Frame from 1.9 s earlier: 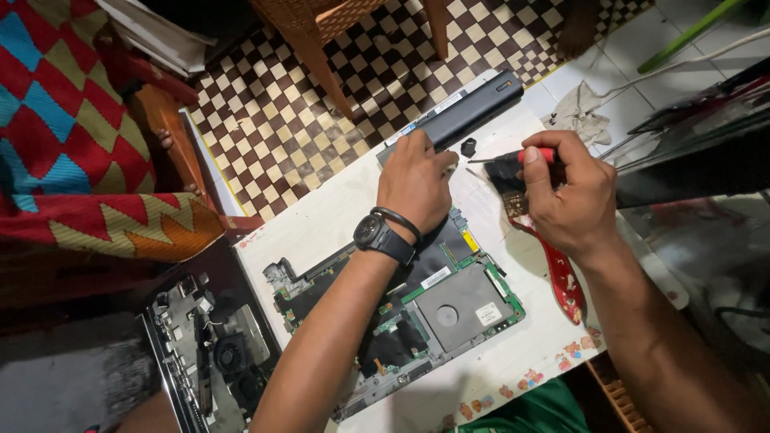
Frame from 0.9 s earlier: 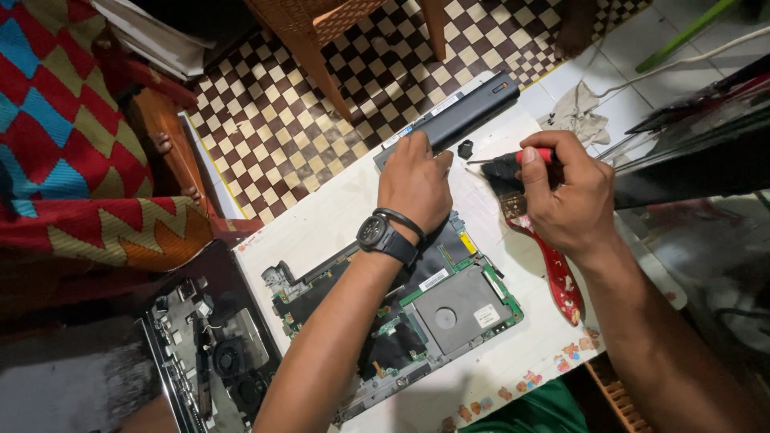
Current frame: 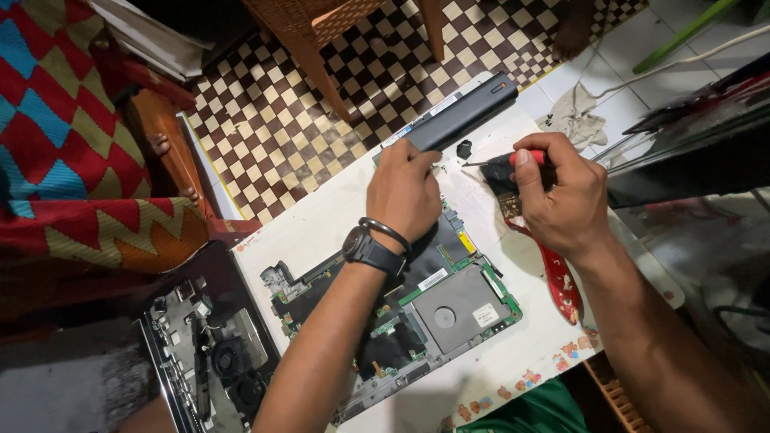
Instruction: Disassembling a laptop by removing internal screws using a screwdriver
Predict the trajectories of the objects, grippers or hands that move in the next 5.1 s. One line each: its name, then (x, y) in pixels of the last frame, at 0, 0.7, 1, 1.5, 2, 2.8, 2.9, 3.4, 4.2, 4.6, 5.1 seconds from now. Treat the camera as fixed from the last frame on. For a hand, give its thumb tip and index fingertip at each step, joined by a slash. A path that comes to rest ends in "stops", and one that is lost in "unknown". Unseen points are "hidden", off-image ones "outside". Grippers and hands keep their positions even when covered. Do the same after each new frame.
red-handled screwdriver: (509, 160) (508, 160) (508, 160) (507, 160) (506, 161) (507, 212) (494, 244) (445, 328) (436, 356) (412, 379) (399, 375)
tiny screw: hidden hidden hidden hidden hidden hidden hidden (364, 327) (351, 350) (355, 345) (329, 363)
left hand: (425, 174)/(437, 163) (434, 180)/(443, 173) (438, 180)/(446, 175) (442, 182)/(449, 178) (445, 182)/(455, 178) (395, 221)/(403, 211) (384, 258)/(402, 243) (356, 339)/(368, 321) (346, 351)/(359, 352) (347, 344)/(364, 342) (330, 361)/(355, 350)
right hand: (526, 148)/(517, 148) (524, 150)/(517, 148) (525, 152)/(516, 151) (523, 152)/(516, 150) (521, 154)/(513, 152) (530, 204)/(515, 196) (519, 236)/(503, 223) (481, 330)/(471, 306) (469, 365)/(466, 333) (442, 400)/(429, 375) (424, 397)/(414, 365)

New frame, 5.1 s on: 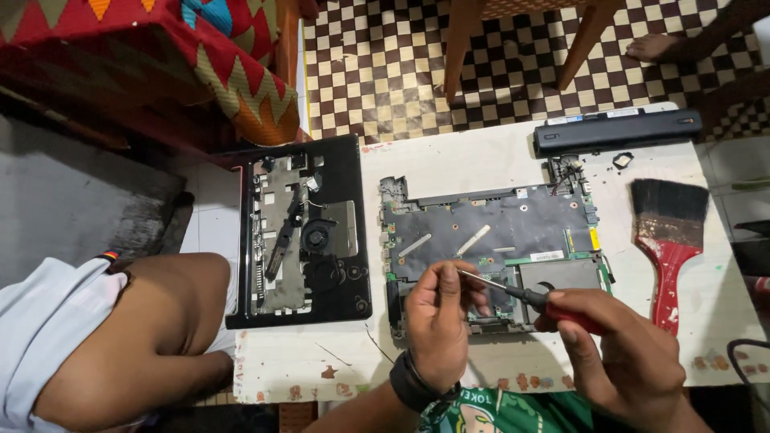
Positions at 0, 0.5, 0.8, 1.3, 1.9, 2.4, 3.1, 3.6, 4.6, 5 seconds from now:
red-handled screwdriver: (541, 302) (549, 263) (514, 236) (478, 215) (409, 221) (414, 219) (402, 223) (394, 226) (399, 223) (403, 224)
tiny screw: (458, 269) (465, 241) (451, 235) (425, 230) hidden hidden hidden hidden hidden hidden
left hand: (452, 270)/(475, 273) (403, 271)/(395, 253) (420, 291)/(413, 266) (411, 280)/(383, 261) (400, 281)/(379, 260) (381, 268)/(379, 250) (371, 257)/(371, 240) (395, 238)/(394, 220) (363, 229)/(371, 208) (367, 233)/(377, 223)
right hand: (566, 327)/(561, 298) (572, 277)/(584, 252) (529, 245)/(540, 220) (493, 218)/(494, 187) (408, 227)/(396, 198) (415, 224)/(404, 191) (398, 229)/(389, 206) (372, 247)/(390, 211) (413, 234)/(394, 222) (418, 231)/(400, 213)

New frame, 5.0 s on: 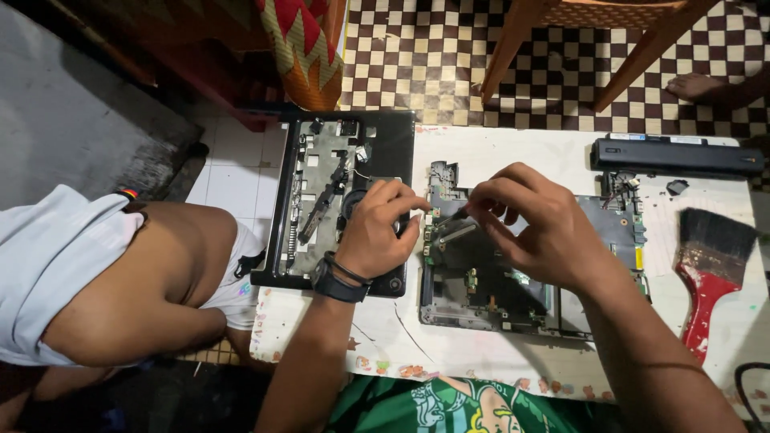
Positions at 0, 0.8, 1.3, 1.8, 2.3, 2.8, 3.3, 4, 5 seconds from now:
red-handled screwdriver: (464, 212) (460, 211) (451, 212) (438, 206) (448, 206) (450, 206) (448, 202) (440, 206) (523, 192)
left hand: (414, 215)/(428, 206) (418, 227)/(427, 221) (440, 235)/(446, 218) (441, 222)/(430, 220) (448, 217)/(433, 214) (449, 219)/(437, 217) (445, 219)/(434, 217) (444, 218)/(427, 217) (461, 225)/(444, 208)
right hand: (477, 221)/(465, 200) (471, 218)/(456, 200) (464, 229)/(438, 205) (443, 228)/(418, 189) (454, 215)/(436, 181) (449, 207)/(429, 182) (444, 212)/(426, 185) (435, 221)/(426, 190) (527, 194)/(530, 163)

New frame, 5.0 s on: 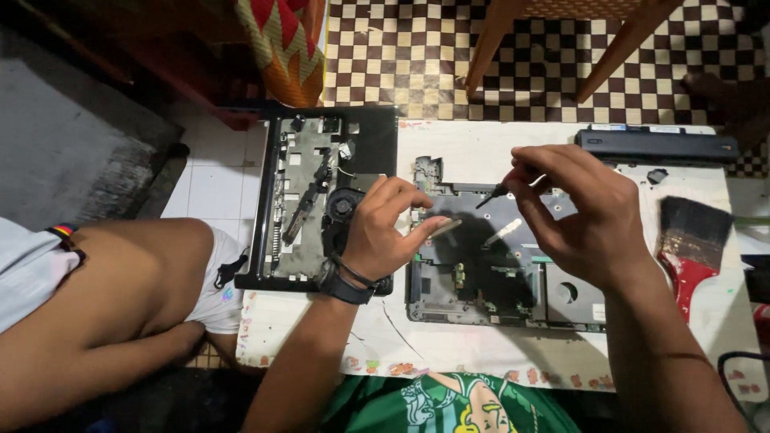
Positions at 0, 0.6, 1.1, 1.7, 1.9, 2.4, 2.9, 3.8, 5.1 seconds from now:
red-handled screwdriver: (507, 186) (548, 177) (547, 172) (544, 178) (546, 173) (537, 170) (536, 172) (535, 181) (530, 186)
left hand: (446, 221)/(429, 205) (453, 249)/(445, 217) (454, 250)/(445, 219) (515, 212)/(509, 174) (532, 192)/(534, 176) (535, 187)/(549, 151) (527, 192)/(559, 138) (511, 207)/(520, 166) (504, 211)/(494, 196)
right hand: (510, 188)/(512, 157) (550, 176)/(557, 148) (548, 173)/(556, 144) (514, 166)/(573, 192) (525, 173)/(569, 185) (516, 179)/(562, 177) (531, 187)/(531, 157) (554, 177)/(546, 185) (544, 182)/(530, 180)

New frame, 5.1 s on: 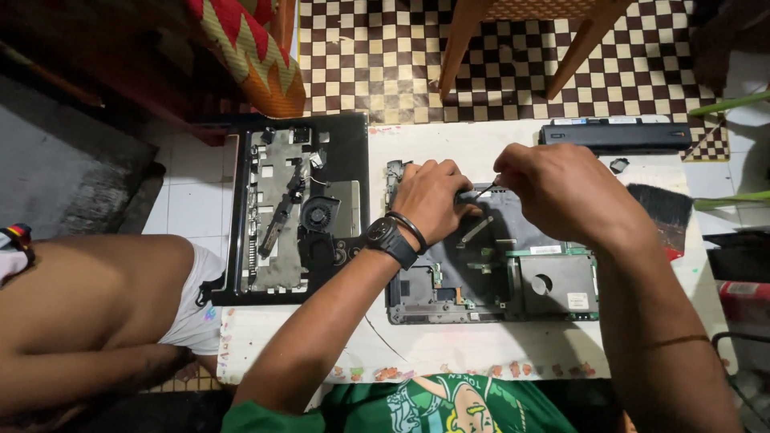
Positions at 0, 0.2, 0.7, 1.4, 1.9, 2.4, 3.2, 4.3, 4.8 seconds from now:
red-handled screwdriver: (497, 182) (494, 182) (494, 185) (510, 181) (529, 210) (566, 239) (567, 313) (518, 337) (502, 342)
small circuit card with white label: (316, 160) (316, 160) (316, 160) (316, 160) (315, 162) (354, 210) (444, 322) (467, 323) (457, 320)
left hand: (478, 208)/(468, 194) (479, 208)/(469, 191) (480, 209)/(468, 193) (468, 212)/(461, 178) (327, 170)/(310, 158) (406, 257)/(407, 248) (445, 321)/(449, 314) (459, 331)/(461, 313) (456, 336)/(453, 311)
right hand: (509, 177)/(497, 176) (502, 174)/(498, 182) (506, 183)/(500, 178) (519, 191)/(516, 185) (537, 230)/(533, 215) (572, 258)/(590, 230) (565, 311)/(564, 318) (480, 342)/(481, 320) (477, 334)/(472, 319)

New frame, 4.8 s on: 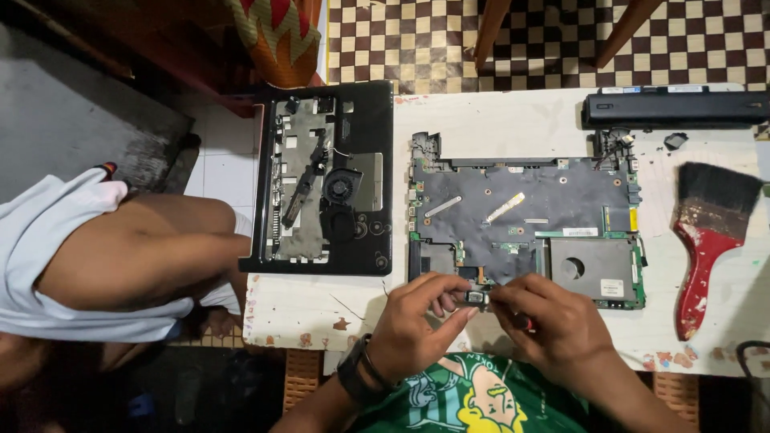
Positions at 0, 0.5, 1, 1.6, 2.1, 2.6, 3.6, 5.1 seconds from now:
red-handled screwdriver: (523, 322) (515, 300) (500, 280) (502, 272) (502, 278) stops
small circuit card with white label: (476, 297) (472, 284) (467, 275) stops
left hand: (474, 312)/(473, 287) (465, 282)/(457, 286) (453, 277)/(455, 266) (456, 279)/(460, 269) (462, 278)/(465, 270) (463, 279)/(467, 274) (456, 276)/(454, 263) (461, 279)/(460, 269)
right hand: (497, 312)/(492, 297) (495, 302)/(493, 286) (496, 292)/(487, 272) (487, 281)/(487, 271) (494, 283)/(485, 272) (493, 291)/(484, 276) (495, 292)/(490, 276) (493, 285)/(484, 269)

